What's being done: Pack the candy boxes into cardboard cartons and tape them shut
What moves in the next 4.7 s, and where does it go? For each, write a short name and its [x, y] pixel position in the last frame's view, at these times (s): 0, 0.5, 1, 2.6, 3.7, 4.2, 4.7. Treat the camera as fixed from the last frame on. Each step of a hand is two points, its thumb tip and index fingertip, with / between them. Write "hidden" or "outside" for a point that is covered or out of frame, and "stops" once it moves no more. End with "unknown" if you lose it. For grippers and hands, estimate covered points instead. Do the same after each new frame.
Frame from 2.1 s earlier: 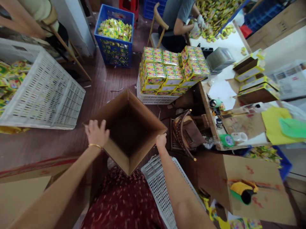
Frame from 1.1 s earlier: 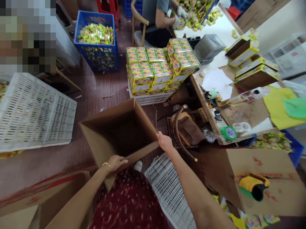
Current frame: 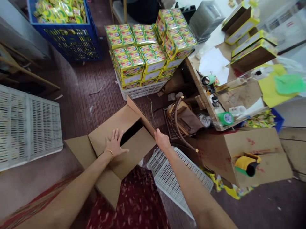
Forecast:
brown cardboard carton: [117, 146] [117, 147] [114, 146] hidden [125, 137] [122, 140] [119, 138]
yellow tape dispenser: [247, 164] [247, 164] [247, 164] [247, 164] hidden hidden [134, 153]
left hand: [128, 146]/[122, 129] [127, 145]/[126, 134] [94, 156]/[89, 144] unknown
right hand: [155, 132]/[157, 133] [154, 140]/[153, 132] [131, 152]/[130, 143] [222, 166]/[227, 163] unknown

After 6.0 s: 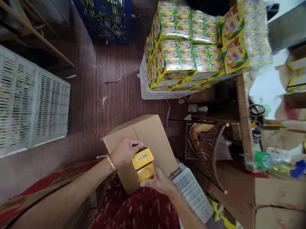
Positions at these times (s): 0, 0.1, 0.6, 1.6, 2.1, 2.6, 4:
brown cardboard carton: [140, 149] [140, 149] [140, 149] [140, 148] [137, 146] hidden [150, 156]
yellow tape dispenser: [144, 165] [138, 158] [143, 158] [141, 140] [140, 140] [140, 140] [162, 182]
left hand: [144, 145]/[145, 151] [137, 139]/[139, 144] [130, 110]/[129, 112] [134, 121]/[134, 123] [135, 118]/[137, 115] unknown
right hand: [140, 186]/[139, 171] [139, 176]/[138, 166] [146, 169]/[146, 165] [141, 151]/[141, 151] [141, 151]/[141, 152] [141, 152]/[141, 152] [157, 185]/[155, 182]

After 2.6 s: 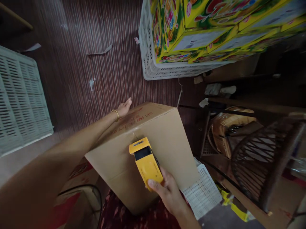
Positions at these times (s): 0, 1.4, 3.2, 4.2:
brown cardboard carton: hidden [164, 187] [154, 157] [184, 225]
yellow tape dispenser: [146, 163] [169, 204] [184, 178] [202, 223]
right hand: [148, 180]/[147, 174] [176, 226]/[171, 215] [172, 175]/[166, 171] [193, 219]/[190, 217]

